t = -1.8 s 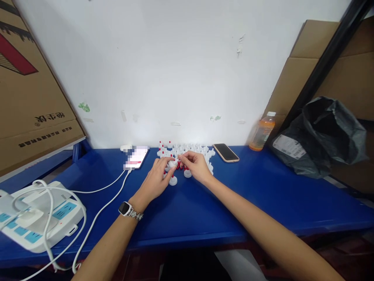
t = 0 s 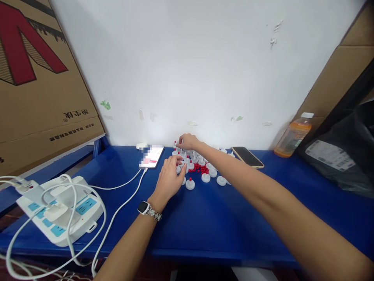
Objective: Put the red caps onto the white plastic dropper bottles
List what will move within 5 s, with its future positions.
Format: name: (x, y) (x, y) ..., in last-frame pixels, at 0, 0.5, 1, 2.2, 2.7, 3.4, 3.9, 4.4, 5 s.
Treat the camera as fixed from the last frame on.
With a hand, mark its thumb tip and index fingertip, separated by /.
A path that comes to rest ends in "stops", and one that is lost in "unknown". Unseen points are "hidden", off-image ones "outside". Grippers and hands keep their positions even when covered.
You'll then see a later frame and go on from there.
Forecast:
white plastic dropper top: hidden hidden hidden (189, 164) (190, 166) (194, 168) (194, 163) (181, 145) (179, 147)
left hand: (185, 165)/(183, 161) (186, 166)/(185, 164) (185, 166)/(184, 165) (193, 168)/(191, 158) (193, 171)/(193, 161) (198, 174)/(199, 161) (196, 170)/(192, 151) (188, 170)/(187, 169) (189, 172)/(188, 172)
right hand: (178, 146)/(181, 145) (180, 143)/(180, 144) (180, 143)/(181, 142) (197, 155)/(198, 165) (200, 169)/(201, 171) (201, 161)/(203, 165) (198, 155)/(204, 161) (183, 139)/(181, 140) (179, 144)/(180, 144)

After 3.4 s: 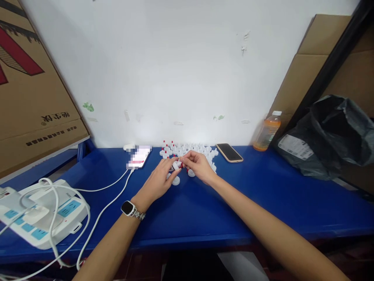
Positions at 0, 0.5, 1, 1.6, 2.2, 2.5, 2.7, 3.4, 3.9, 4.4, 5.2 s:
white plastic dropper top: (176, 165) (175, 160) (167, 145) (166, 147) hidden hidden hidden hidden hidden hidden hidden
white plastic dropper top: hidden hidden hidden hidden hidden hidden hidden (171, 165) (171, 165) (175, 164) (172, 150)
left hand: (179, 170)/(181, 159) (178, 167)/(174, 150) (171, 168)/(171, 167) (173, 169)/(172, 169) (169, 165)/(170, 166) (168, 163)/(168, 165) (169, 163)/(168, 156) (174, 168)/(174, 160) (175, 169)/(175, 160) (178, 170)/(179, 157) (162, 162)/(162, 152)
right hand: (180, 158)/(184, 162) (178, 153)/(185, 158) (169, 139)/(167, 140) (166, 144)/(167, 143) (177, 152)/(178, 155) (169, 148)/(169, 150) (170, 147)/(172, 150) (180, 169)/(182, 168) (180, 163)/(180, 164) (180, 157)/(183, 160) (172, 144)/(172, 145)

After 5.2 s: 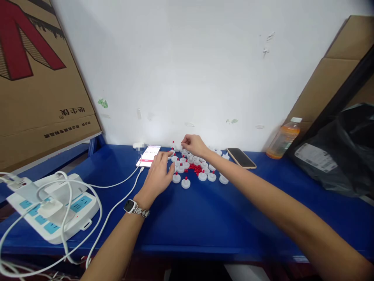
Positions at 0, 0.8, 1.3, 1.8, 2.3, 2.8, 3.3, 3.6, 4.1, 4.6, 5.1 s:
white plastic dropper top: hidden hidden (181, 164) (181, 164) (188, 166) (189, 165) (195, 150) (186, 150) hidden hidden hidden
left hand: (174, 163)/(175, 153) (181, 165)/(181, 158) (183, 167)/(183, 161) (184, 167)/(183, 161) (191, 170)/(192, 163) (191, 170)/(193, 161) (185, 165)/(182, 149) (185, 167)/(185, 159) (186, 168)/(186, 163) (189, 168)/(188, 156) (182, 167)/(182, 157)
right hand: (184, 145)/(184, 146) (189, 147)/(188, 148) (191, 162)/(189, 165) (189, 169)/(191, 170) (195, 160)/(196, 162) (195, 161)/(199, 165) (193, 145)/(196, 147) (187, 148)/(187, 149) (188, 149)/(188, 148) (193, 153)/(194, 156) (188, 171)/(188, 171)

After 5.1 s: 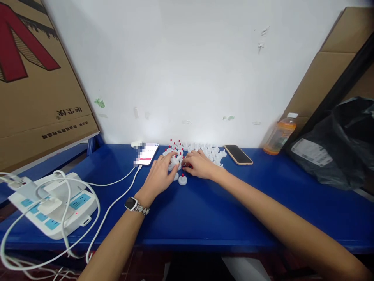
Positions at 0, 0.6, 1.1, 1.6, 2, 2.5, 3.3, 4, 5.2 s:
white plastic dropper top: (175, 161) (181, 164) (187, 163) (191, 152) (185, 151) (184, 148) hidden hidden hidden
white plastic dropper top: hidden hidden hidden hidden hidden hidden hidden (186, 151) (192, 157)
left hand: (178, 164)/(178, 155) (184, 168)/(185, 160) (189, 170)/(191, 156) (183, 164)/(180, 145) (180, 163)/(181, 162) (180, 164)/(181, 164) (183, 165)/(183, 166) (190, 153)/(190, 148) (194, 162)/(195, 152)
right hand: (185, 168)/(185, 168) (190, 156)/(192, 159) (191, 155)/(198, 161) (190, 147)/(196, 150) (187, 148)/(185, 149) (182, 149)/(183, 146) (187, 144)/(188, 145) (192, 152)/(191, 154) (195, 152)/(199, 155)

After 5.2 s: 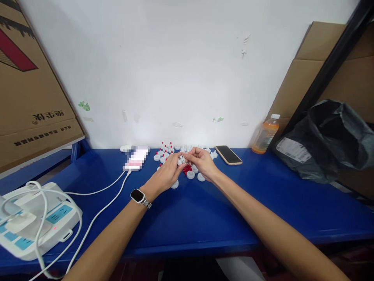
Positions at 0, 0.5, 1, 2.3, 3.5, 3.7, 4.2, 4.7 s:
white plastic dropper top: (182, 160) (182, 149) (177, 147) hidden hidden hidden hidden hidden
white plastic dropper top: hidden hidden hidden (176, 159) (177, 151) (181, 148) (179, 148) hidden
left hand: (184, 164)/(185, 155) (169, 155)/(169, 147) (173, 159)/(174, 157) (180, 162)/(179, 159) (174, 152)/(175, 142) (165, 150)/(167, 148) (170, 154)/(171, 156) (178, 160)/(177, 150)
right hand: (184, 154)/(189, 158) (180, 141)/(181, 142) (176, 142)/(177, 142) (185, 165)/(188, 168) (179, 142)/(186, 150) (179, 139)/(182, 141) (177, 143)/(179, 144) (183, 147)/(183, 149)

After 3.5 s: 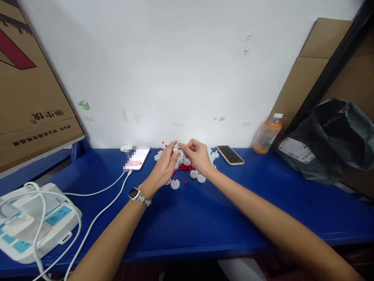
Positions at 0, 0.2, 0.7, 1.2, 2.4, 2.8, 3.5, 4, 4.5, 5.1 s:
white plastic dropper top: hidden hidden hidden hidden (179, 159) (182, 156) (183, 152) (185, 152) hidden hidden
left hand: (175, 153)/(176, 142) (166, 150)/(168, 148) (171, 154)/(172, 156) (179, 161)/(178, 150) (181, 162)/(182, 153) (184, 161)/(186, 149) (178, 160)/(178, 157) (180, 160)/(180, 158) (180, 161)/(180, 154) (171, 157)/(170, 151)
right hand: (180, 143)/(187, 151) (180, 139)/(183, 141) (178, 143)/(179, 144) (184, 147)/(184, 149) (182, 150)/(186, 155) (185, 148)/(194, 155) (183, 148)/(183, 149) (183, 150)/(184, 149) (185, 150)/(187, 152) (176, 173)/(177, 170)

